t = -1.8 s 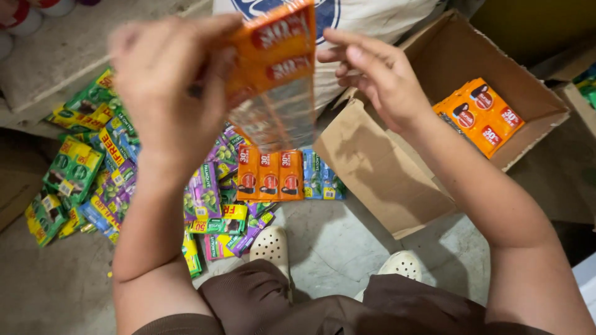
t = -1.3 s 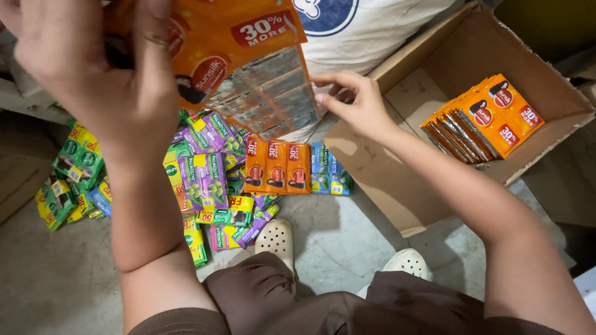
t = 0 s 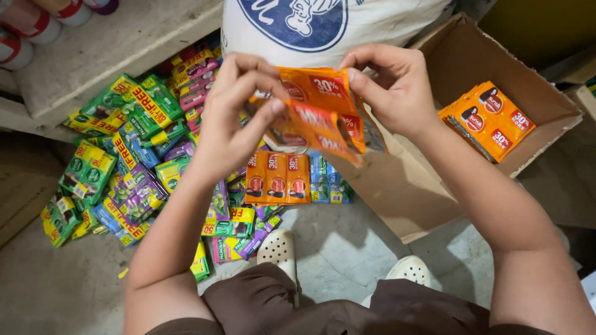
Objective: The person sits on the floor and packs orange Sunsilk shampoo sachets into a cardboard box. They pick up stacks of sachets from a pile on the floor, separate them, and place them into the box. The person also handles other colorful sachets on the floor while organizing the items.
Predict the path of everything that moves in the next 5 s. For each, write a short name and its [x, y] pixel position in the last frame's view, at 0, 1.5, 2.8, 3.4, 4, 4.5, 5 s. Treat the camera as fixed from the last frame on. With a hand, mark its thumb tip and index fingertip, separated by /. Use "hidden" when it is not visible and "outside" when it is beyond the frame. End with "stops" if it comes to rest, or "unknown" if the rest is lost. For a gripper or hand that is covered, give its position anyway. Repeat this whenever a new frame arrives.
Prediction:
orange Sunsilk sachet strip: [315, 112] [333, 130] [325, 121] [291, 126] [275, 98] [288, 84] [258, 135]
left hand: [279, 102]/[278, 96] [309, 110]/[312, 99] [302, 99]/[295, 97] [186, 81]/[180, 84] [187, 43]/[176, 21] [227, 41]/[226, 27] [202, 99]/[183, 74]
right hand: [348, 74]/[343, 69] [349, 114]/[346, 112] [364, 87]/[344, 92] [449, 52]/[436, 53] [376, 110]/[369, 118] [334, 162]/[330, 156] [353, 97]/[299, 118]

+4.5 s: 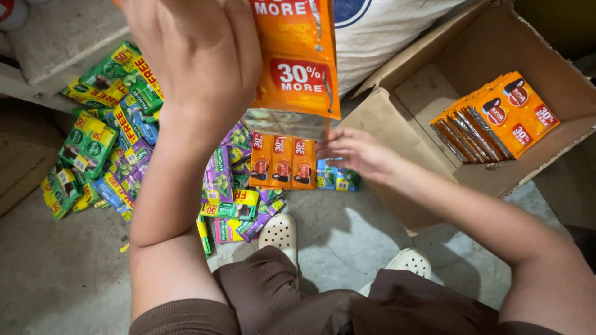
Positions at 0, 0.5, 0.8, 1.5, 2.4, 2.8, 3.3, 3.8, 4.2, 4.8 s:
orange Sunsilk sachet strip: [289, 61] [254, 119] [247, 156] [311, 87] [229, 121] [207, 114] [266, 51] [438, 93] [468, 121] [456, 141]
left hand: [216, 6]/outside [186, 79]/[159, 48] [221, 299]/[171, 312] [270, 143]/[271, 185] [187, 173]/[199, 106] [114, 46]/[185, 47] [272, 1]/[293, 13] [432, 45]/[437, 42] [474, 113]/[479, 100] [423, 142]/[445, 138]
right hand: [335, 145]/[331, 138] [360, 75]/[299, 98] [405, 42]/[322, 45] [492, 78]/[357, 55] [343, 208]/[310, 157] [332, 166]/[307, 144] [468, 122]/[464, 104] [524, 148]/[510, 145] [505, 165]/[478, 166] [461, 170]/[474, 165]

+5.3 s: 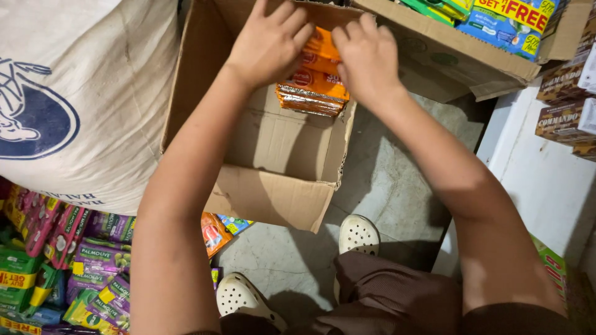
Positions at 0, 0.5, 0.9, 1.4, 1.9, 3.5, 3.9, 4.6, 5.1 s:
orange Sunsilk sachet strip: [317, 54] [313, 55] [309, 58] [318, 52] [318, 51] [264, 101] stops
purple Palmolive bundle with yellow band: [109, 287] [109, 287] [109, 287] [109, 287] [109, 287] [109, 287] [109, 287] [109, 287] [99, 300]
left hand: [299, 54]/[298, 34] [289, 59]/[294, 48] [289, 91]/[278, 42] [304, 88]/[275, 22] [304, 82]/[285, 34] [94, 274]/[101, 269] [167, 247]/[163, 247] [86, 312]/outside [109, 302]/[120, 298]
right hand: [341, 71]/[339, 38] [343, 69]/[334, 40] [339, 73]/[344, 54] [350, 52]/[363, 30] [348, 51]/[358, 35] [188, 207]/[146, 214] [226, 229]/[198, 224] [253, 214]/[224, 207] [240, 213]/[229, 216]

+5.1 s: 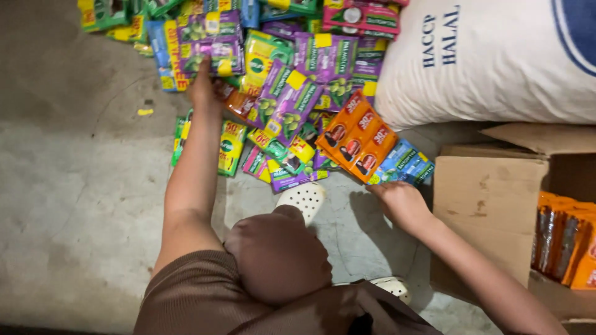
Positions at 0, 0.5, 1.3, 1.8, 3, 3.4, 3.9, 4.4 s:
orange three-sachet pack: [358, 137] [358, 137] [358, 137] [358, 137] [358, 137] [358, 137] [387, 185] [371, 212]
purple Palmolive bundle with yellow band: [207, 45] [197, 43] [229, 94] [229, 94] [229, 94] [229, 94] [229, 94] hidden
pink Palmolive bundle: [361, 17] [361, 17] [361, 17] [361, 17] [361, 119] [354, 122] [358, 130] [238, 93]
left hand: [206, 57]/[208, 66] [200, 69]/[190, 57] [277, 37]/[269, 37] [227, 29]/[216, 24] [347, 138]/[366, 119] [345, 162]/[362, 121] [339, 153]/[360, 124] [227, 89]/[219, 66]
right hand: [382, 199]/[372, 187] [371, 190]/[386, 194] [395, 191]/[397, 187] [391, 197]/[378, 169] [384, 198]/[383, 181] [386, 211]/[387, 193] [382, 217]/[377, 185] [377, 250]/[373, 219]

